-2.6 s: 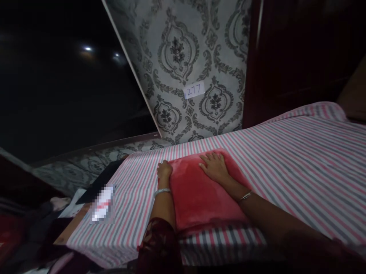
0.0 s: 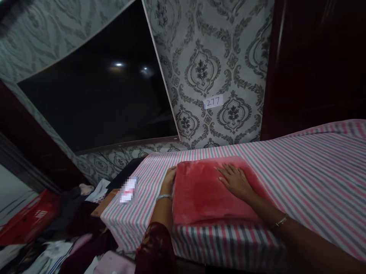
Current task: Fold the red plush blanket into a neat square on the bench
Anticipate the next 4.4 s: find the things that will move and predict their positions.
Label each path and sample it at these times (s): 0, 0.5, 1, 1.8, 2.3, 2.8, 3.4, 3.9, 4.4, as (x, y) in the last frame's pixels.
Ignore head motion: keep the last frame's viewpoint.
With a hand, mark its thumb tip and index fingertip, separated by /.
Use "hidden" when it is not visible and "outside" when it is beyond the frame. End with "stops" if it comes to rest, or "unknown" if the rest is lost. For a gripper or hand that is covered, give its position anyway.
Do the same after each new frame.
left hand: (183, 167)/(182, 169) (185, 165)/(186, 167) (184, 161)/(182, 163) (187, 166)/(184, 165) (185, 176)/(181, 174) (182, 176)/(179, 181) (182, 198)/(178, 200) (180, 212)/(181, 208) (174, 211)/(176, 203)

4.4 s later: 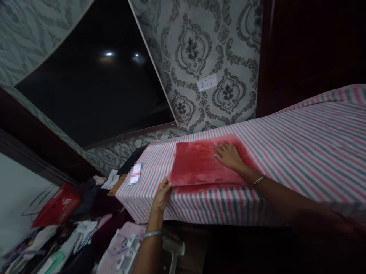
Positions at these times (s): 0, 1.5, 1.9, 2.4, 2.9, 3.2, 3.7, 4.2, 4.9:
left hand: (174, 183)/(175, 178) (197, 150)/(189, 146) (196, 149)/(189, 145) (196, 150)/(188, 145) (195, 151)/(187, 146) (194, 152)/(187, 146) (194, 152)/(186, 146) (194, 151)/(186, 145) (196, 150)/(188, 144)
right hand: (214, 154)/(213, 147) (215, 143)/(216, 138) (239, 140)/(237, 137) (235, 137)/(231, 138) (231, 134)/(229, 135) (241, 130)/(238, 131) (230, 133)/(229, 134) (235, 132)/(233, 133) (229, 134)/(228, 128)

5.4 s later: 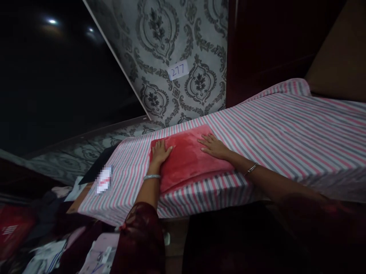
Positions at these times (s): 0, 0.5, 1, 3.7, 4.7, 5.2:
red plush blanket: (189, 158) (189, 158) (189, 158) (187, 121) (193, 153) (203, 163)
left hand: (171, 147)/(163, 142) (183, 173)/(179, 160) (188, 187)/(180, 168) (143, 77)/(140, 80) (153, 151)/(151, 147) (159, 175)/(160, 170)
right hand: (200, 149)/(197, 141) (196, 172)/(191, 159) (216, 176)/(206, 163) (218, 152)/(201, 153) (220, 149)/(218, 145) unknown

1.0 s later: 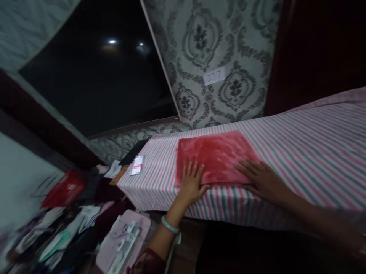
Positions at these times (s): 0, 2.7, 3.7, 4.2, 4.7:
red plush blanket: (215, 158) (220, 121) (220, 153) (229, 166) (227, 161)
left hand: (210, 185)/(204, 166) (188, 80)/(184, 82) (181, 145)/(179, 142) (183, 167)/(185, 164) (190, 158)/(186, 149)
right hand: (241, 182)/(232, 166) (249, 154)/(229, 154) (251, 153)/(249, 149) unknown

